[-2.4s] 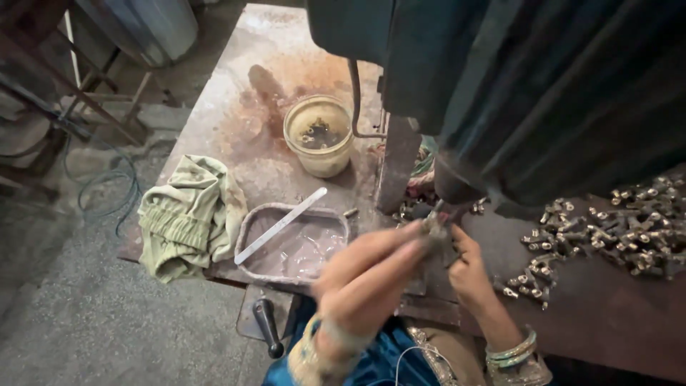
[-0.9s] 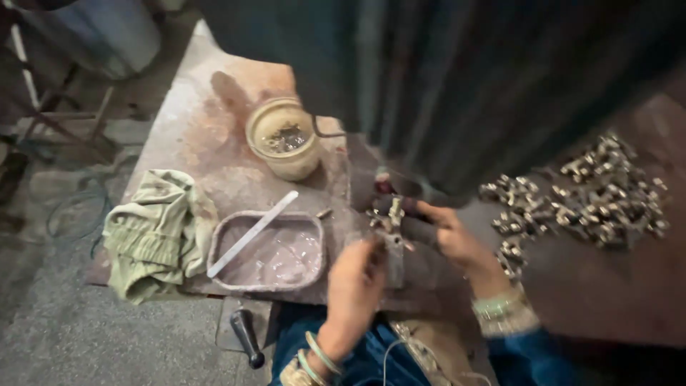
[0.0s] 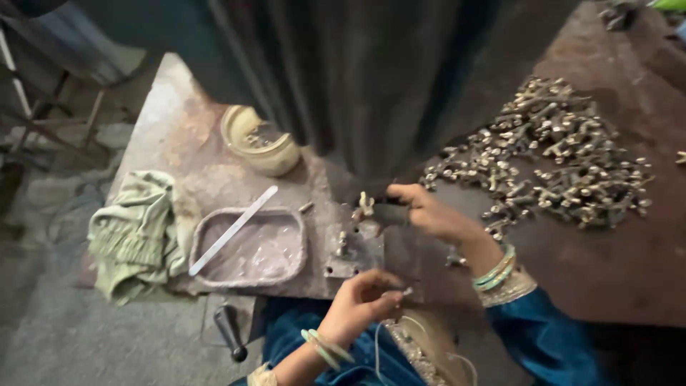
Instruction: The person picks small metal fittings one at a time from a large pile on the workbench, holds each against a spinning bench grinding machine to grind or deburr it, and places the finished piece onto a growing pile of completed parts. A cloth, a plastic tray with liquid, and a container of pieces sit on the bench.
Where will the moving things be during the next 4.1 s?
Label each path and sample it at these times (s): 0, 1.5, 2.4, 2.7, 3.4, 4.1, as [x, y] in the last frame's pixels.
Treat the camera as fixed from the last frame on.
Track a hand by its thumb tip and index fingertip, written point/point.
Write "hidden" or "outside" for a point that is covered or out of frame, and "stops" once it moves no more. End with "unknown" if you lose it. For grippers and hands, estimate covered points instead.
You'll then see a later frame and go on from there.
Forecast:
metal tap fitting: [394, 294] [367, 240] [353, 269] [353, 269] [343, 269] [346, 248]
left hand: [400, 302]/[403, 287] [382, 265]/[385, 250] [287, 265]/[287, 258] [283, 263]/[284, 254] [347, 285]/[339, 276] [333, 263]/[325, 243]
right hand: [383, 220]/[364, 206] [393, 217]/[373, 196] [384, 229]/[377, 203] [381, 230]/[368, 211] [389, 229]/[377, 201] [388, 232]/[374, 206]

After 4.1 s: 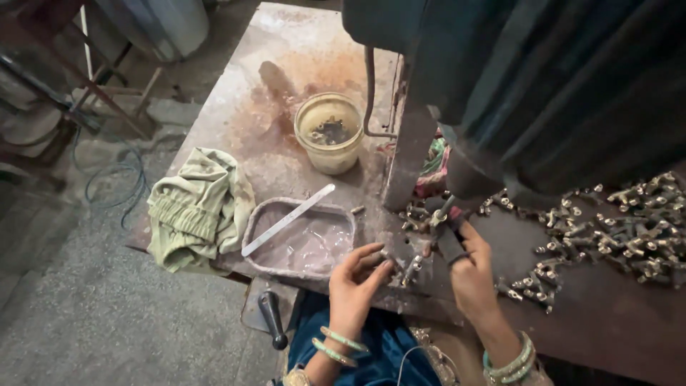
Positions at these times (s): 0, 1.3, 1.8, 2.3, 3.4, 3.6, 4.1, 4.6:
metal tap fitting: [437, 219] [421, 244] hidden hidden hidden hidden hidden hidden
metal tap fitting: [390, 261] [397, 272] [430, 215] [420, 213] [438, 201] [429, 202] [431, 209] [441, 215]
metal tap fitting: hidden hidden hidden hidden [456, 265] [454, 273] [435, 272] [418, 271]
left hand: [388, 265]/[381, 245] [415, 261]/[413, 235] [433, 273]/[437, 256] [520, 212]/[527, 205] [435, 296]/[462, 269] [433, 298]/[462, 273] [418, 271]/[421, 255] [370, 286]/[385, 270]
right hand: [447, 245]/[436, 218] [440, 276]/[428, 239] [445, 239]/[439, 220] [442, 246]/[431, 210] [452, 220]/[434, 197] [449, 223]/[432, 199] [444, 223]/[429, 202] [449, 244]/[440, 211]

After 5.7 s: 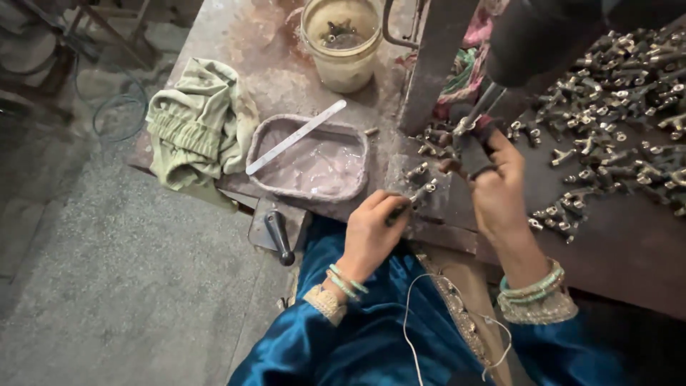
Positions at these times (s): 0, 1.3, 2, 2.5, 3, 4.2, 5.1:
metal tap fitting: [462, 129] [463, 123] [435, 171] [344, 19] hidden hidden hidden
metal tap fitting: [417, 172] [407, 183] [399, 177] [433, 179] [459, 127] [462, 123] [439, 131]
metal tap fitting: [414, 199] [398, 164] stops
left hand: [406, 215]/[405, 204] [404, 191]/[400, 166] [385, 215]/[396, 196] [344, 43]/[345, 11] [448, 142]/[450, 114] [305, 49]/[302, 34] [462, 230]/[467, 226]
right hand: [468, 152]/[466, 123] [467, 147]/[459, 121] [453, 213]/[450, 183] [451, 210]/[429, 191] [451, 157]/[450, 134] [461, 145]/[454, 125] [459, 145]/[446, 122]

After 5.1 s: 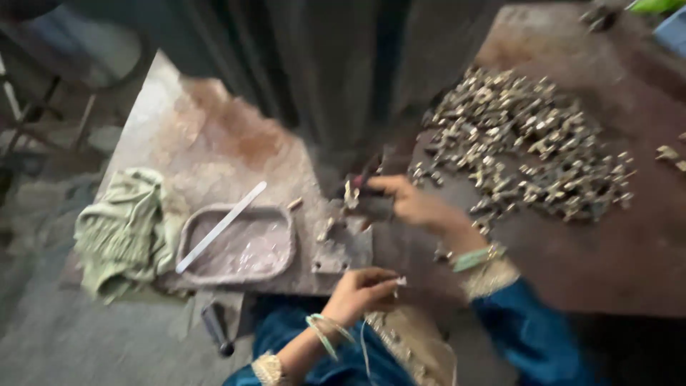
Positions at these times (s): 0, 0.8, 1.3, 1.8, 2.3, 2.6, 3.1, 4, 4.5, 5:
metal tap fitting: [352, 195] [344, 197] [359, 194] [357, 200] [356, 199] [353, 195] [353, 203] [353, 196] [351, 186] [342, 185]
metal tap fitting: [327, 229] [327, 229] [327, 229] [327, 229] [327, 229] [327, 229] [332, 229] [332, 256] [327, 247] [337, 242]
metal tap fitting: [390, 285] [351, 237] [343, 242] [343, 242] [326, 259] [340, 247] [347, 242] stops
left hand: [396, 279]/[402, 274] [376, 251]/[382, 233] [293, 274]/[300, 255] [271, 250]/[270, 242] [323, 273]/[320, 264] [342, 266]/[336, 256] [326, 240]/[324, 228] [334, 265]/[326, 241] [332, 260]/[325, 234] [341, 253]/[335, 229]
right hand: [371, 204]/[357, 186] [370, 205]/[350, 186] [363, 211]/[355, 187] [369, 217]/[359, 193] [369, 217]/[356, 189] [364, 218]/[351, 193] [364, 214]/[352, 192] [365, 210]/[350, 188] [360, 206]/[348, 188] [362, 214]/[350, 180]

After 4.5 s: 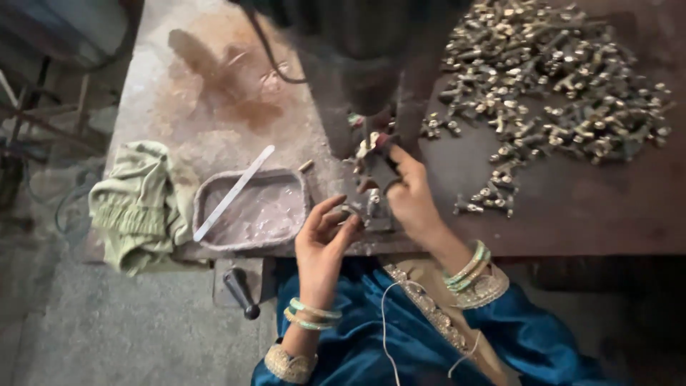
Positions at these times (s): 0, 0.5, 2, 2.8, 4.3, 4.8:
metal tap fitting: [368, 147] [357, 147] [376, 171] [368, 187] hidden hidden
metal tap fitting: [345, 212] [361, 205] [356, 171] [335, 202] [365, 155] [369, 152]
metal tap fitting: hidden hidden hidden hidden [417, 255] [397, 199]
left hand: [353, 224]/[342, 199] [362, 217]/[353, 193] [351, 183]/[357, 161] [344, 198]/[345, 189] [417, 244]/[419, 233] [389, 233]/[407, 202]
right hand: [378, 167]/[364, 149] [380, 176]/[365, 141] [390, 194]/[380, 171] [397, 207]/[385, 180] [378, 165]/[361, 152] [381, 161]/[363, 141]

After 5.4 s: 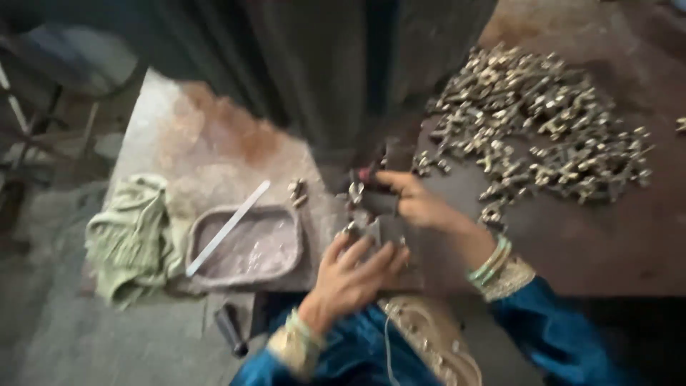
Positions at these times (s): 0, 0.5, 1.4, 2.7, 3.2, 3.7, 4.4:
metal tap fitting: [356, 193] [369, 185] [371, 191] [374, 188] [375, 190] [376, 188] [382, 217]
metal tap fitting: [349, 229] [349, 229] [349, 229] [351, 230] [341, 229] [340, 244] [347, 231]
metal tap fitting: [397, 253] [386, 245] [364, 239] [364, 239] [364, 239] [364, 239] hidden
left hand: [381, 266]/[399, 239] [378, 253]/[385, 241] [292, 260]/[299, 245] [349, 244]/[345, 233] [341, 235]/[340, 222] [342, 251]/[337, 230] [359, 224]/[352, 204]
right hand: [378, 197]/[361, 178] [383, 197]/[364, 176] [379, 213]/[367, 189] [386, 207]/[372, 184] [387, 212]/[373, 185] [390, 208]/[374, 187] [413, 237]/[399, 207]

